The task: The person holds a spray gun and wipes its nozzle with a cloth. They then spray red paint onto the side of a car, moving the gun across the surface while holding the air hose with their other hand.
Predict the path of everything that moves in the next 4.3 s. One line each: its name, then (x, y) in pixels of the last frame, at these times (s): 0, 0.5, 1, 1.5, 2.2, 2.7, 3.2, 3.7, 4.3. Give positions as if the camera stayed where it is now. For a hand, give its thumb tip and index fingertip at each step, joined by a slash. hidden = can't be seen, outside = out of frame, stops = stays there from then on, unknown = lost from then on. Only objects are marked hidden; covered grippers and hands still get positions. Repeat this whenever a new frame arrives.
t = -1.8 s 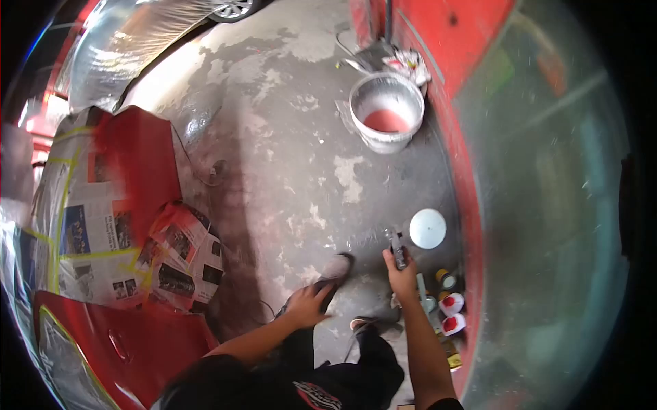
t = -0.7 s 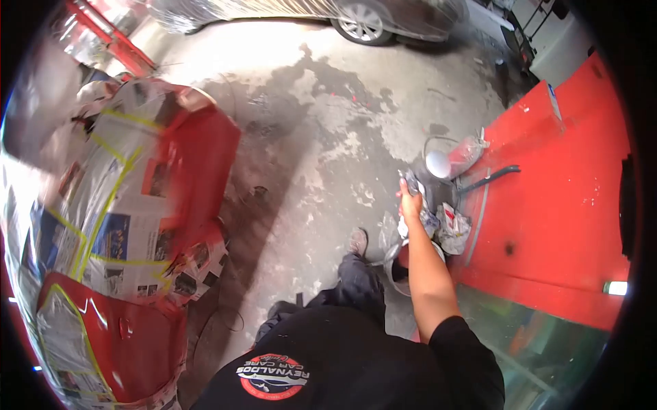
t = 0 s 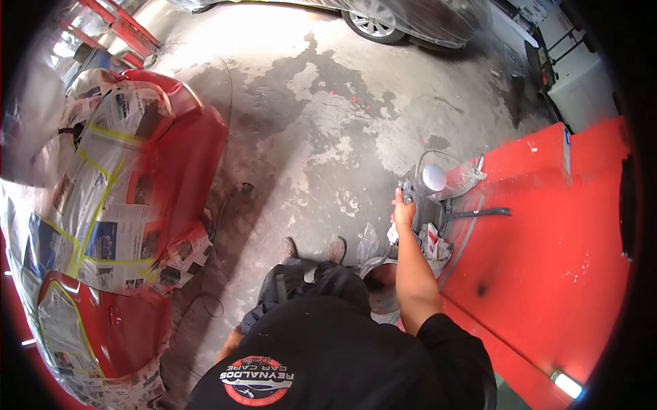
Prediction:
metal spray gun with paint cup: (420, 187) (412, 200) (398, 232) (256, 317) (185, 362) (171, 378) (149, 393) (163, 376) (185, 338)
long dark air hose: (205, 296) (353, 279) (259, 339) (217, 394) (186, 383) (182, 393) (192, 379) (204, 393) (197, 368)
left hand: (253, 333)/(243, 319) (254, 343)/(245, 331) (261, 366)/(253, 357) (240, 374)/(243, 369) (213, 378)/(215, 375) (196, 388)/(197, 386) (215, 402)/(215, 401) (193, 400)/(191, 400) (198, 350)/(200, 347)
right hand: (398, 188)/(398, 195) (390, 205)/(392, 213) (373, 234)/(377, 241) (249, 328)/(253, 322) (189, 372)/(196, 372) (176, 386)/(180, 386) (156, 403)/(158, 398) (167, 382)/(168, 379) (184, 344)/(185, 341)

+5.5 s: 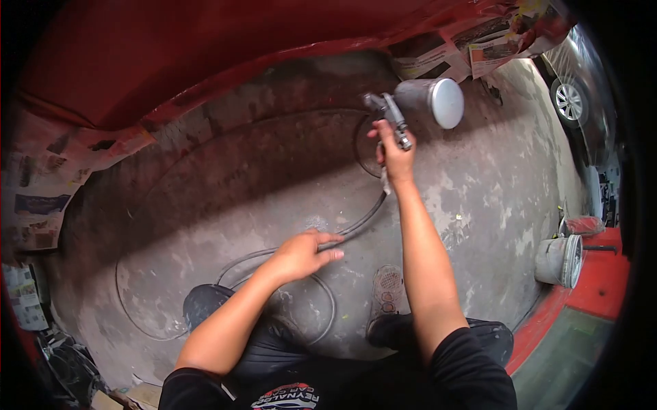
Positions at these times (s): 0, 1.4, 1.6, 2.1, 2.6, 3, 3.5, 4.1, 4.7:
metal spray gun with paint cup: (406, 107) (167, 162) (234, 126) (446, 97) (324, 115) (168, 141) (421, 75) (393, 84) (131, 143)
long dark air hose: (269, 251) (187, 286) (205, 275) (291, 234) (237, 267) (200, 289) (297, 244) (267, 257) (187, 295)
left hand: (340, 255)/(339, 236) (268, 318)/(263, 312) (274, 311)/(267, 304) (310, 312)/(303, 281) (311, 331)/(304, 304) (302, 347)/(294, 319) (319, 340)/(313, 306) (321, 343)/(313, 315) (293, 349)/(288, 327)
right hand: (381, 122)/(375, 126) (154, 193)/(163, 178) (209, 157)/(222, 150) (413, 98)/(413, 108) (289, 138)/(295, 149) (161, 185)/(171, 165) (388, 98)/(391, 110) (355, 106)/(358, 117) (131, 190)/(143, 167)

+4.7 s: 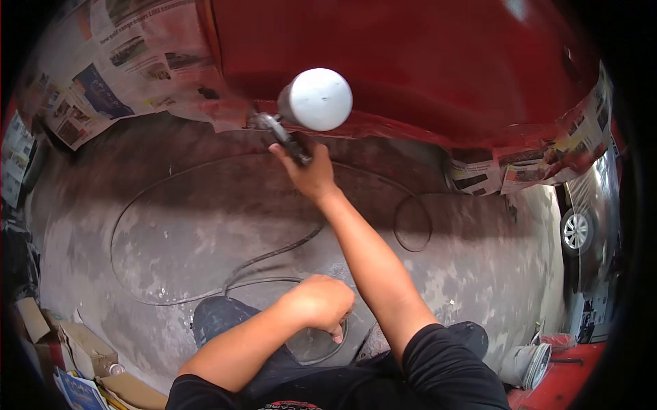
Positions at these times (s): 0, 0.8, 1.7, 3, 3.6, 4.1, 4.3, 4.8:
metal spray gun with paint cup: (296, 115) (534, 193) (292, 93) (475, 148) (315, 59) (540, 169) (568, 188) (530, 149)
long dark air hose: (259, 258) (369, 268) (263, 263) (349, 276) (297, 267) (401, 293) (404, 289) (384, 286)
left hand: (335, 339)/(334, 320) (356, 338)/(354, 314) (342, 348)/(339, 324) (354, 339)/(352, 322) (328, 330)/(330, 324) (341, 319)/(342, 314) (341, 315)/(342, 312) (334, 317)/(336, 311)
right hand: (273, 147)/(286, 138) (516, 183)/(508, 189) (264, 134)/(279, 130) (445, 160)/(439, 172) (282, 100)/(296, 96) (521, 177)/(512, 187) (551, 185)/(542, 194) (508, 159)/(498, 168)

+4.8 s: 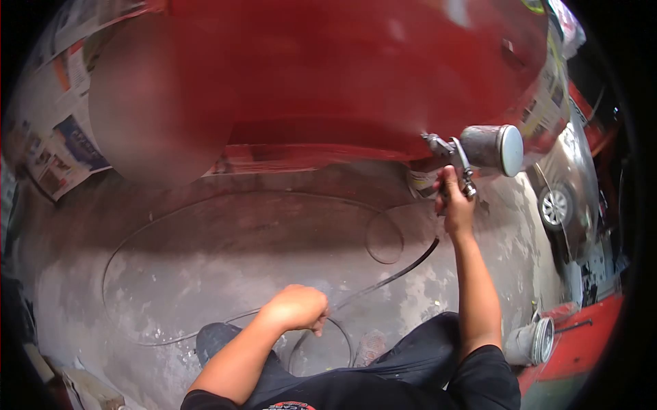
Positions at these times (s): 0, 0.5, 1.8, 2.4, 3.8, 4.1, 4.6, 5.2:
metal spray gun with paint cup: (469, 152) (235, 104) (538, 145) (261, 60) (564, 138) (540, 121) (266, 14) (503, 69)
long dark air hose: (354, 296) (282, 279) (373, 271) (271, 280) (405, 249) (377, 267) (251, 306) (411, 279)
left hand: (315, 330)/(316, 325) (305, 329)/(303, 320) (306, 317)/(306, 311) (280, 295)/(268, 287) (266, 354)/(227, 318) (253, 363)/(214, 331) (239, 365)/(202, 338) (254, 362)/(216, 341)
right hand: (449, 166)/(441, 175) (213, 156)/(225, 151) (521, 149)/(513, 159) (226, 112)/(236, 120) (548, 136)/(543, 148) (525, 132)/(513, 142) (220, 69)/(232, 85) (485, 90)/(476, 104)

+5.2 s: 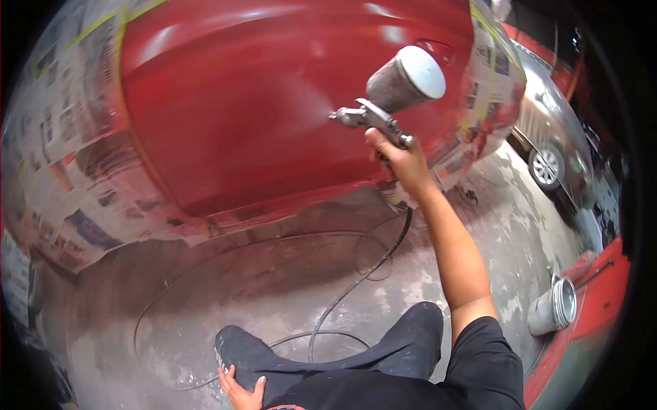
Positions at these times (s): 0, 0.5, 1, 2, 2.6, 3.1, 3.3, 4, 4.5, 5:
metal spray gun with paint cup: (386, 99) (518, 112) (490, 105) (209, 74) (511, 96) (517, 93) (490, 82) (119, 77) (426, 32) (523, 78)
long dark air hose: (339, 298) (404, 273) (374, 274) (269, 320) (412, 263) (398, 252) (385, 258) (238, 320) (369, 285) (419, 255)
left hand: (263, 380)/(231, 367) (282, 374)/(247, 367) (270, 379)/(238, 369) (252, 381)/(225, 375) (276, 370)/(243, 361) (282, 372)/(246, 365) (273, 372)/(241, 362) (254, 383)/(225, 376) (262, 377)/(230, 368) (275, 376)/(241, 372)
right hand: (370, 130)/(371, 143) (505, 118)/(502, 132) (475, 114)/(470, 129) (192, 121)/(216, 133) (498, 104)/(495, 113) (502, 93)/(498, 106) (476, 94)/(471, 106) (108, 129)/(137, 147) (411, 54)/(413, 74) (508, 80)/(507, 93)

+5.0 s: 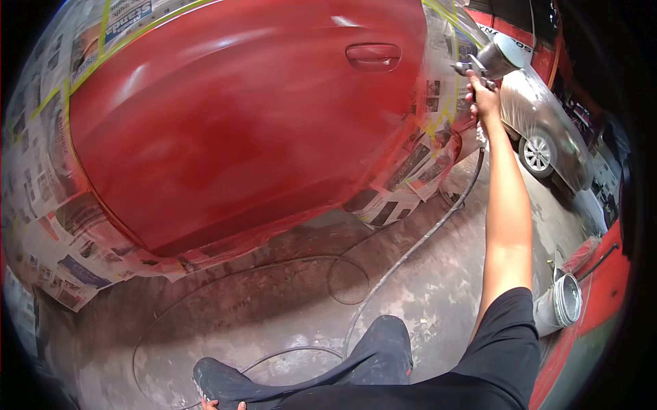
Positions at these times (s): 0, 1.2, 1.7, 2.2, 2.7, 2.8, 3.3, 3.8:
metal spray gun with paint cup: (487, 65) (37, 168) (210, 27) (481, 38) (440, 9) outside (52, 103) outside
long dark air hose: (375, 289) (160, 370) (261, 345) (380, 282) (330, 285) (299, 289) hidden (29, 225)
left hand: (241, 403)/(211, 398) (224, 409)/(200, 403) (227, 405)/(198, 396) (241, 409)/(207, 405) (215, 398)/(175, 388) outside/(175, 399) outside unknown
right hand: (467, 71)/(469, 87) (40, 205)/(62, 209) (197, 60)/(227, 79) (467, 43)/(468, 56) (424, 25)/(431, 45) (379, 12)/(385, 34) (28, 140)/(50, 146) outside/(208, 14)

